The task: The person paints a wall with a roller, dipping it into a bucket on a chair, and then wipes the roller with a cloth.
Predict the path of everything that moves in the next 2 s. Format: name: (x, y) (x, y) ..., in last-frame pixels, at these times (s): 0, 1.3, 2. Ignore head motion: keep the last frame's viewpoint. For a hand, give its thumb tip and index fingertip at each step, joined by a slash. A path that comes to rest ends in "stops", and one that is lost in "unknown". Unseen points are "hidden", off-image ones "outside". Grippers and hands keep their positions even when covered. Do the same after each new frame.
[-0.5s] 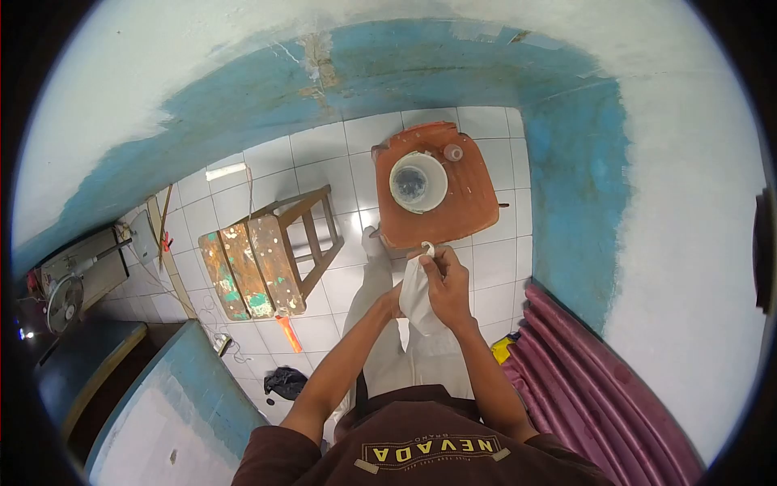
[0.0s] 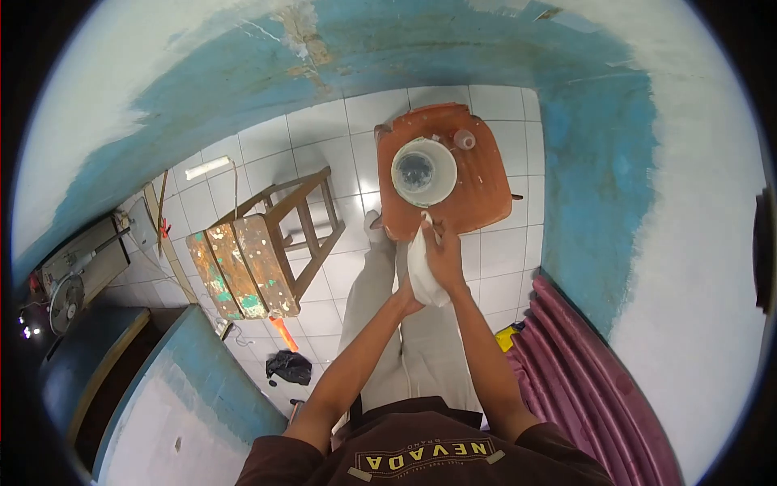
white plastic bag of paint: (422, 269) (433, 233) (424, 242)
left hand: (426, 252)/(444, 250) (425, 223)/(444, 229) (418, 236)/(430, 236)
right hand: (427, 223)/(426, 222) (419, 194)/(424, 203) (416, 204)/(419, 208)

